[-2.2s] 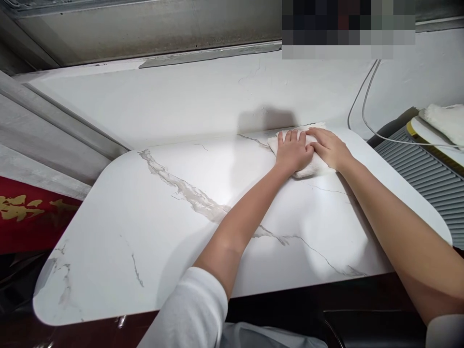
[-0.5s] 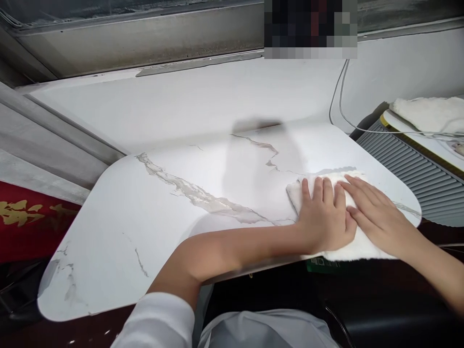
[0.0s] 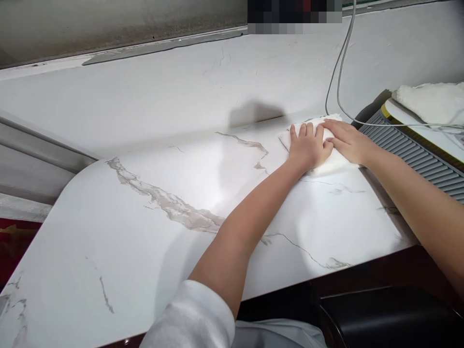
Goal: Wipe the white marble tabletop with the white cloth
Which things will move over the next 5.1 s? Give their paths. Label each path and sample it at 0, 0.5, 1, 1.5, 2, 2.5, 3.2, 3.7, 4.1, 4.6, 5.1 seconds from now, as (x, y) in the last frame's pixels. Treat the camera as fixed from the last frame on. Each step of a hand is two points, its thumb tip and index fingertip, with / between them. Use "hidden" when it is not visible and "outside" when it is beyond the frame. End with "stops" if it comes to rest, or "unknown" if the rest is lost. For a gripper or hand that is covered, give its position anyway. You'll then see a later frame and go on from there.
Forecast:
folded white cloth: (320, 146) (320, 138) (364, 203) (364, 224) (306, 157) (290, 135) (293, 152) (305, 222) (297, 217) (269, 157) (263, 140)
left hand: (324, 141)/(320, 130) (323, 132)/(320, 121) (381, 199)/(366, 171) (381, 224)/(367, 190) (312, 148)/(310, 137) (294, 122)/(294, 116) (300, 144)/(296, 132) (318, 221)/(311, 190) (308, 217)/(304, 188) (274, 149)/(275, 137) (265, 128)/(267, 121)
right hand: (327, 138)/(318, 127) (328, 129)/(319, 118) (377, 193)/(364, 170) (375, 214)/(361, 187) (318, 142)/(310, 135) (300, 121)/(291, 115) (306, 141)/(296, 131) (323, 216)/(311, 188) (313, 210)/(303, 185) (281, 147)/(272, 138) (273, 126)/(265, 122)

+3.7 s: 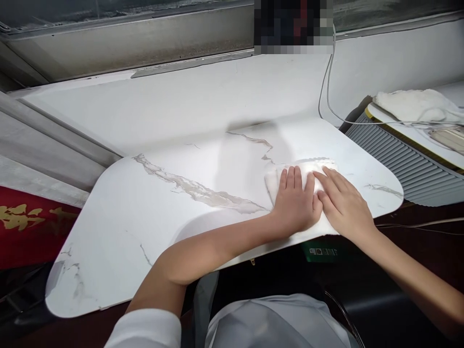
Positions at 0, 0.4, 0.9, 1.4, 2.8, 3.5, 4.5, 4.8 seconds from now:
folded white cloth: (306, 198) (299, 195) (273, 151) (267, 138) (259, 200) (240, 144) (248, 227) (240, 225)
left hand: (316, 196)/(310, 173) (308, 193)/(304, 172) (277, 143)/(278, 134) (269, 127)/(270, 122) (267, 193)/(263, 175) (239, 134)/(240, 127) (252, 220)/(248, 197) (244, 218)/(241, 196)
right hand: (320, 191)/(309, 171) (312, 187)/(303, 170) (283, 141)/(275, 135) (275, 125)/(268, 123) (269, 189)/(264, 173) (244, 132)/(240, 129) (255, 219)/(249, 195) (247, 216)/(241, 194)

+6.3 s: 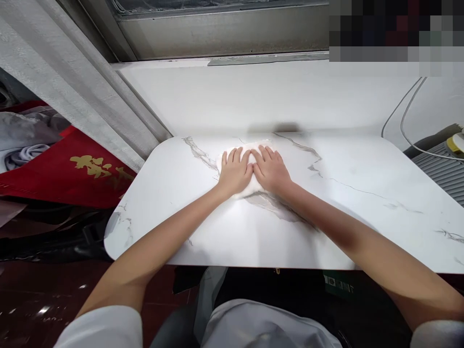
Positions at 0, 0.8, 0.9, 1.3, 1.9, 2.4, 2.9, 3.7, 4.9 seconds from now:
folded white cloth: (249, 172) (223, 204) (219, 189) (214, 150) (215, 154) (199, 229) (168, 226) (183, 152) (162, 182)
left hand: (249, 163)/(250, 152) (220, 200)/(222, 183) (215, 184)/(216, 170) (213, 143)/(216, 134) (214, 148)/(215, 139) (195, 220)/(199, 199) (162, 218)/(169, 198) (180, 144)/(187, 138) (158, 173)/(164, 162)
right hand: (256, 163)/(252, 151) (223, 202)/(219, 179) (220, 184)/(215, 165) (219, 143)/(217, 130) (219, 149)/(217, 137) (197, 226)/(195, 199) (163, 225)/(166, 197) (182, 146)/(185, 137) (156, 180)/(161, 163)

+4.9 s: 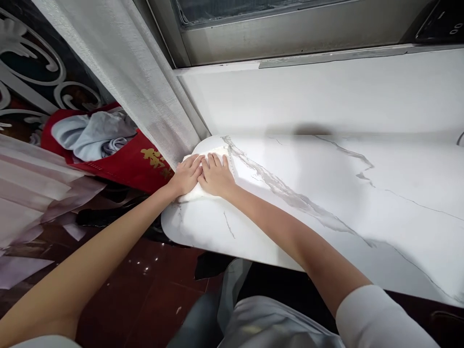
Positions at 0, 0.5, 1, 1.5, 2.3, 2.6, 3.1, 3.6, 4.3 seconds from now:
folded white cloth: (203, 176) (196, 220) (201, 211) (229, 153) (237, 155) (245, 177) (268, 230) (271, 174) (285, 146)
left hand: (201, 168)/(205, 158) (189, 211)/(195, 194) (196, 200)/(201, 185) (228, 145)/(230, 138) (234, 147)/(236, 139) (240, 169)/(241, 157) (268, 226)/(265, 203) (272, 167)/(268, 152) (287, 138)/(286, 130)
right hand: (200, 174)/(203, 159) (189, 223)/(194, 197) (200, 203)/(198, 189) (233, 146)/(229, 139) (240, 148)/(235, 142) (248, 169)/(242, 159) (276, 225)/(263, 206) (275, 160)/(266, 155) (293, 133)/(285, 132)

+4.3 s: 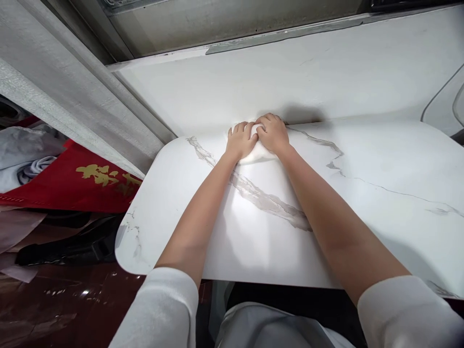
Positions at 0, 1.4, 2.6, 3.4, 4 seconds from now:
folded white cloth: (256, 142) (302, 189) (309, 157) (365, 232) (353, 155)
left hand: (255, 133)/(255, 124) (303, 182)/(301, 163) (313, 152)/(310, 137) (381, 227)/(372, 195) (358, 149)/(359, 136)
right hand: (261, 127)/(254, 126) (304, 173)/(295, 157) (316, 145)/(307, 135) (380, 215)/(360, 190) (363, 141)/(348, 134)

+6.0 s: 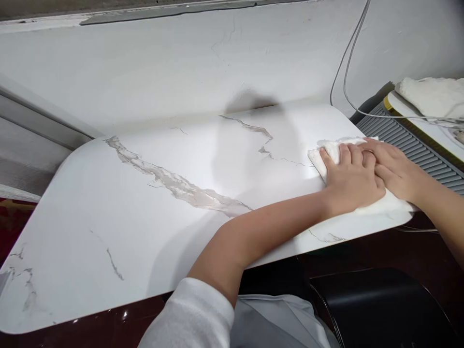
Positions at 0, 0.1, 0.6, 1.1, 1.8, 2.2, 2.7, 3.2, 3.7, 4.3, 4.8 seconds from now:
folded white cloth: (360, 178) (353, 163) (326, 127) (317, 118) (325, 166) (323, 212) (304, 164) (284, 127) (281, 123) (288, 189) (280, 211)
left hand: (373, 172)/(368, 155) (364, 158)/(360, 143) (330, 122)/(331, 110) (328, 107)/(326, 101) (333, 164)/(331, 146) (336, 213)/(334, 185) (305, 155)/(308, 140) (289, 115)/(291, 110) (286, 113)/(287, 106) (298, 185)/(298, 164) (287, 206)/(290, 180)
right hand: (370, 164)/(350, 150) (361, 151)/(345, 140) (333, 112)/(324, 108) (325, 106)/(318, 99) (336, 155)/(327, 141) (338, 200)/(326, 177) (310, 147)/(301, 137) (292, 110)/(284, 107) (289, 110)/(281, 104) (299, 176)/(292, 159) (289, 193)/(283, 173)

